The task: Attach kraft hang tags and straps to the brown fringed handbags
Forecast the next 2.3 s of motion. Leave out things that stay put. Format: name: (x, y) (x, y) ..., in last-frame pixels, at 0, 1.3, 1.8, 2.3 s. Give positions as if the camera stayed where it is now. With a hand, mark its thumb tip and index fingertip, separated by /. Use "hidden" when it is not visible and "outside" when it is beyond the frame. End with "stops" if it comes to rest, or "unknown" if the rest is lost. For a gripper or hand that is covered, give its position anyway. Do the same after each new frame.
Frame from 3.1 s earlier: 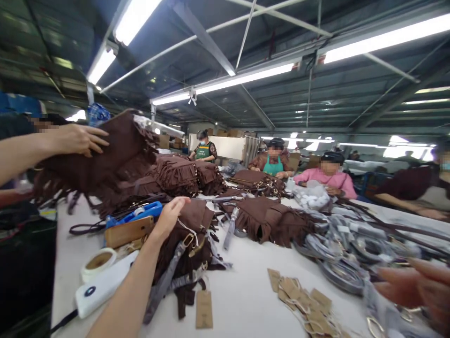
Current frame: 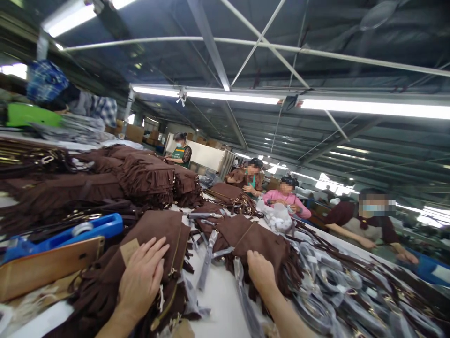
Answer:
brown fringed handbag: (257, 246) outside outside hidden
left hand: (162, 261)/(170, 247) outside outside outside

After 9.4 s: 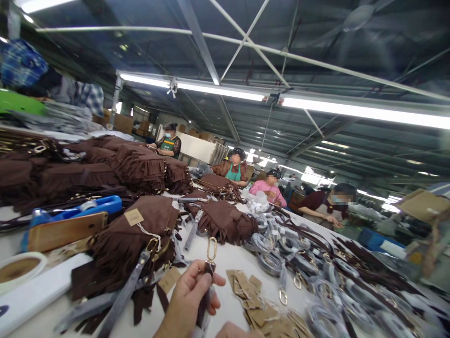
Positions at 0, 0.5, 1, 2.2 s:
plastic-wrapped strap with gold clasps: (205, 296) (207, 300) (201, 306) outside
left hand: (214, 270)/(213, 277) (218, 278)/(216, 270) (208, 259)/(205, 274) (252, 241)/(262, 244)

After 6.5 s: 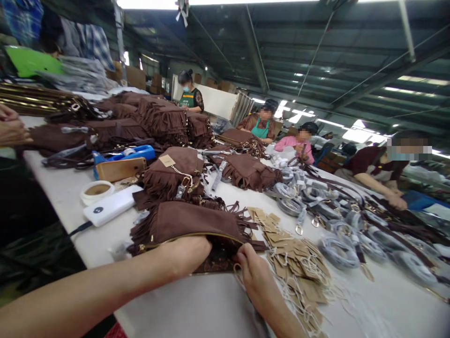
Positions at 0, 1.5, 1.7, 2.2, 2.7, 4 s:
plastic-wrapped strap with gold clasps: hidden hidden (253, 299) (252, 283) stops
left hand: (204, 251)/(219, 250) (227, 240)/(234, 239) (228, 246)/(235, 253) (234, 249)/(229, 250) (238, 248)/(234, 254) (236, 250)/(231, 254)
right hand: (243, 253)/(242, 263) (237, 248)/(231, 250) (240, 250)/(232, 250) (242, 252)/(235, 248) (241, 246)/(239, 251) (238, 247)/(237, 252)

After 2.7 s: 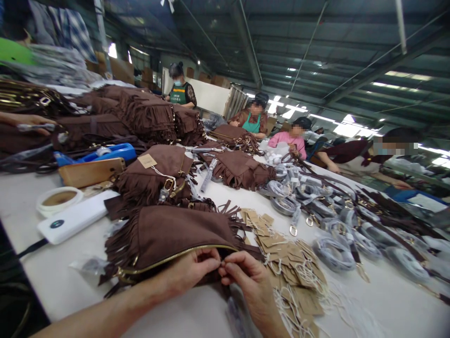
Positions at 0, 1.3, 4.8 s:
plastic-wrapped strap with gold clasps: (237, 312) (234, 311) (282, 335)
left hand: (223, 263)/(219, 269) (222, 265)/(216, 269) outside/(135, 287)
right hand: (226, 262)/(225, 265) (223, 262)/(223, 265) (122, 336)/(118, 329)

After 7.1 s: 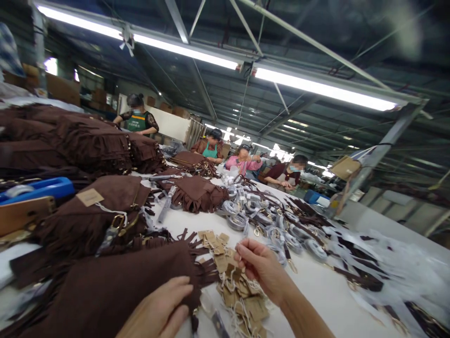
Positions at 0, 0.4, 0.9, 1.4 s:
kraft hang tag with string: (232, 284) outside outside outside
right hand: (236, 244)/(239, 254) (233, 267)/(234, 273) (223, 302)/(219, 296) (227, 304)/(225, 317)

